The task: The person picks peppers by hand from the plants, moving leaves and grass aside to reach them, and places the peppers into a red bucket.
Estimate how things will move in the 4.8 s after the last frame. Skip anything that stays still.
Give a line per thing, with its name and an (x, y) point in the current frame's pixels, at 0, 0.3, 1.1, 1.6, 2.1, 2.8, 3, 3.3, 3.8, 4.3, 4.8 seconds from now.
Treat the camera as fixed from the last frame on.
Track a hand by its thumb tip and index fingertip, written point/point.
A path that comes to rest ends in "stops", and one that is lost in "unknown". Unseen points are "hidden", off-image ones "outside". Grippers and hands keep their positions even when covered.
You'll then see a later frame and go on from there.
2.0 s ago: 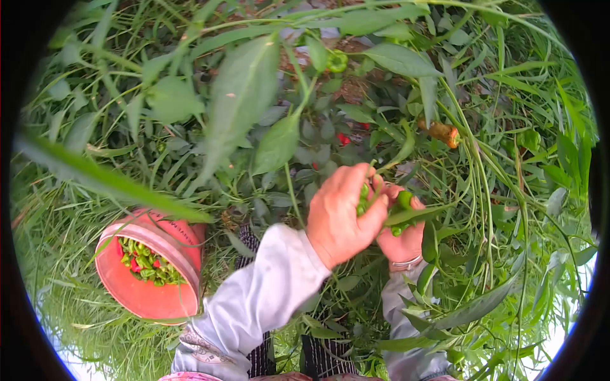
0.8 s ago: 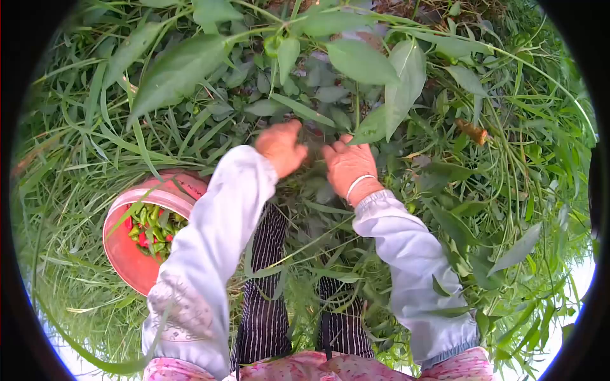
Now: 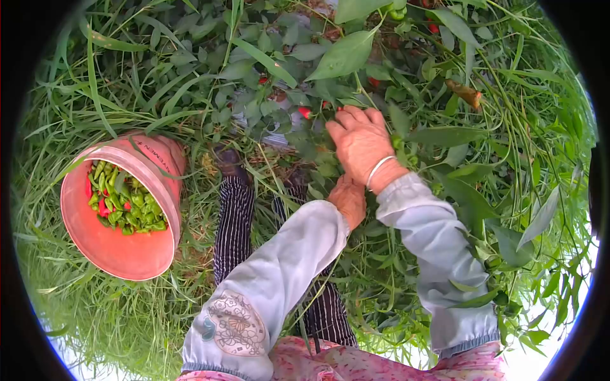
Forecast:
leafy pepper branch: (345, 107) (347, 111) (357, 111) (355, 111) (356, 109) (355, 122) (353, 121) (353, 130) (301, 141) hidden hidden
pepper branch with red and green peppers: hidden hidden hidden hidden hidden hidden hidden hidden hidden (254, 67) (277, 113)
handful of red and green peppers: (304, 112) (304, 112) (343, 130) (333, 104) (339, 101) hidden hidden hidden (270, 138) hidden hidden
left hand: (363, 198)/(363, 173) (364, 197)/(369, 185) (345, 136)/(334, 136) (331, 113)/(335, 93) (345, 109)/(336, 97) (288, 165)/(284, 164) (286, 154)/(287, 154) (281, 154)/(283, 153) (279, 143)/(278, 138) (257, 144)/(254, 141) (242, 112)/(239, 99)
right hand: (344, 146)/(333, 126) (330, 139)/(333, 107) (344, 118)/(344, 119) (351, 115)/(349, 114) (354, 117)/(353, 116) (355, 130)/(355, 120) (358, 128)/(358, 120) (367, 138)/(360, 127) (321, 166)/(312, 132) (254, 86)/(255, 61) (277, 148)/(279, 131)

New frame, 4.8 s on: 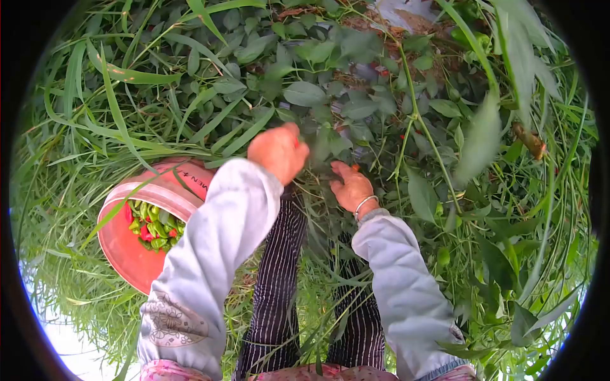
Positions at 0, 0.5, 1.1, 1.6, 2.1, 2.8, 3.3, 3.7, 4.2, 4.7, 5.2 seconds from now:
pepper branch with red and green peppers: (334, 143) (333, 142) (334, 150) (358, 163) (357, 161) (319, 160) (306, 189) (328, 208) (326, 195) (325, 188) (343, 148)
handful of red and green peppers: hidden hidden (303, 223) (167, 270) hidden hidden hidden hidden hidden hidden hidden
handful of green peppers: hidden hidden hidden hidden hidden hidden (300, 180) (326, 196) (311, 202) (308, 257) (323, 223)
left hand: (300, 148)/(294, 131) (306, 154)/(297, 146) (335, 207)/(326, 208) (179, 278)/(175, 258) (260, 113)/(272, 84) (280, 156)/(284, 134) (306, 241)/(302, 207) (300, 250)/(302, 224) (310, 214)/(311, 187) (306, 259)/(316, 242) (341, 177)/(348, 166)
right hand: (334, 181)/(335, 162) (328, 160)/(327, 153) (337, 147)/(330, 149) (371, 164)/(365, 171) (369, 163)/(363, 170) (343, 161)/(326, 154) (311, 181)/(308, 175) (338, 204)/(333, 187) (323, 203)/(320, 195) (324, 197)/(316, 196) (290, 221)/(296, 203)

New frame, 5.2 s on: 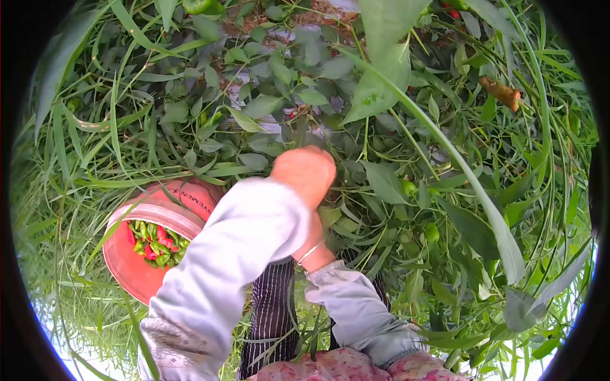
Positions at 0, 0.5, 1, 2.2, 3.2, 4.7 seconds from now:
pepper branch with red and green peppers: (310, 143) (294, 148) (293, 170) (296, 183) (276, 178) (297, 199)
handful of green peppers: (295, 215) (305, 182) (289, 238) hidden (332, 275) hidden
left hand: (310, 170)/(316, 159) (310, 184)/(306, 174) (309, 242)/(305, 233) (267, 183)/(273, 169) (321, 277)/(333, 261) (221, 149)/(235, 137)
right hand: (270, 220)/(275, 202) (276, 204)/(281, 190) (319, 165)/(305, 163) (324, 170)/(312, 165) (314, 153)/(295, 161) (324, 160)/(307, 169)

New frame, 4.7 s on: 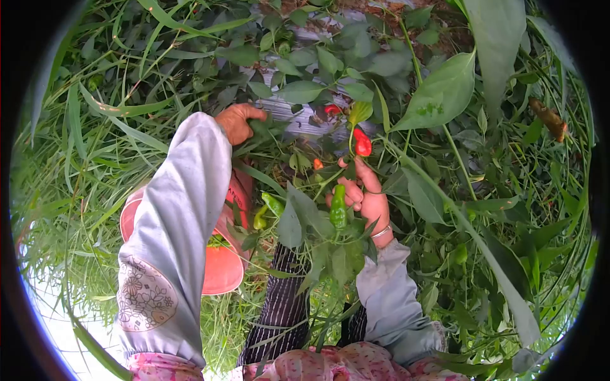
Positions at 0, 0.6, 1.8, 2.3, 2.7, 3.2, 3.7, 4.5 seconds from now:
pepper branch with red and green peppers: (326, 195) (322, 193) (340, 202) (339, 190) (340, 181) (326, 207) (336, 199) (327, 196)
handful of green peppers: hidden (253, 202) (296, 255) (294, 238) (320, 222) (185, 277) hidden hidden
left hand: (252, 131)/(266, 120) (265, 211)/(261, 196) (311, 257)/(310, 242) (315, 231)/(304, 221) (339, 237)/(325, 231) (199, 279)/(187, 261) (221, 127)/(230, 118) (316, 242)/(321, 234)
right hand: (359, 158)/(340, 165) (360, 161)/(341, 166) (366, 159)/(342, 163) (349, 159)/(331, 166) (349, 159)/(330, 165) (363, 160)/(345, 160) (367, 162)/(349, 167) (323, 179)/(329, 165)

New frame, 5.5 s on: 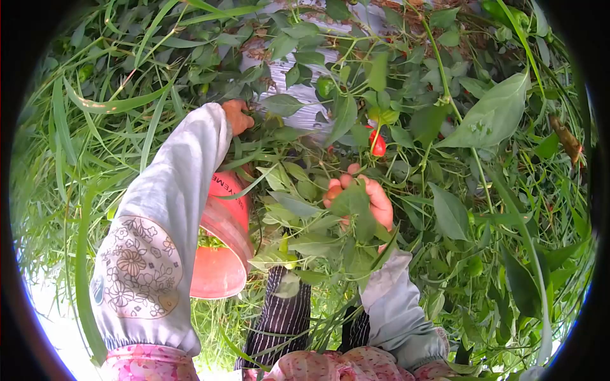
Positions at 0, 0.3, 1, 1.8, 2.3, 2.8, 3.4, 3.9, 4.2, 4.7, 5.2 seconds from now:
pepper branch with red and green peppers: (335, 210) (334, 213) (334, 212) (337, 212) (344, 222) (377, 221) (353, 219) (347, 208) (330, 214) (321, 211) (323, 197)
handful of green peppers: hidden hidden hidden (241, 179) (235, 202) (242, 234) (254, 307) (266, 352) (202, 272) hidden hidden
left hand: (245, 127)/(246, 114) (260, 125)/(248, 111) (247, 136)/(244, 125) (264, 185)/(263, 160) (269, 206)/(272, 171) (262, 237)/(272, 233) (346, 301)/(333, 271) (287, 355)/(280, 347) (213, 281)/(203, 262) (218, 128)/(221, 124) (217, 84)/(204, 82)
right hand: (366, 182)/(354, 170) (370, 176)/(354, 161) (367, 176)/(350, 171) (364, 177)/(351, 179) (382, 181)/(368, 175) (410, 178)/(404, 173) (385, 172)/(371, 170) (383, 169)/(370, 169) (359, 164)/(344, 180) (344, 169)/(330, 178) (339, 171)/(329, 168)

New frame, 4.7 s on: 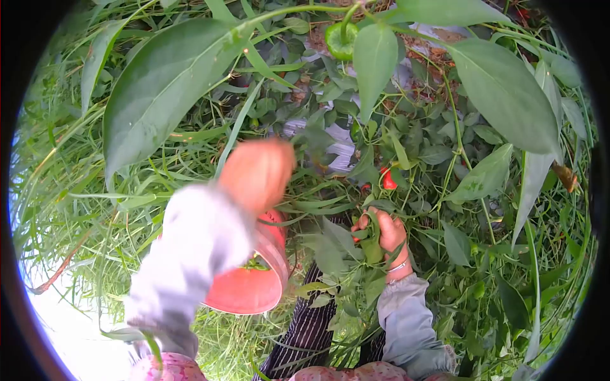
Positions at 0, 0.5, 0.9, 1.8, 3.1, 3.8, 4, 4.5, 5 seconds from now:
pepper branch with red and green peppers: (355, 243) (356, 231) (351, 228) (353, 229) (348, 214) stops
small green pepper: hidden hidden (273, 161) (254, 98) (245, 125) (244, 108) (241, 107) (267, 144) hidden
left hand: (276, 169)/(277, 166) (262, 120)/(248, 116) (258, 166)/(264, 151) (253, 108)/(245, 80) (247, 135)/(254, 133) (253, 108)/(241, 109) (250, 109)/(237, 112) (270, 155)/(270, 141) (264, 134)/(255, 125)
right hand: (376, 209)/(364, 216) (371, 210)/(363, 207) (373, 207)/(362, 210) (372, 208)/(363, 206) (355, 219)/(366, 204) stops

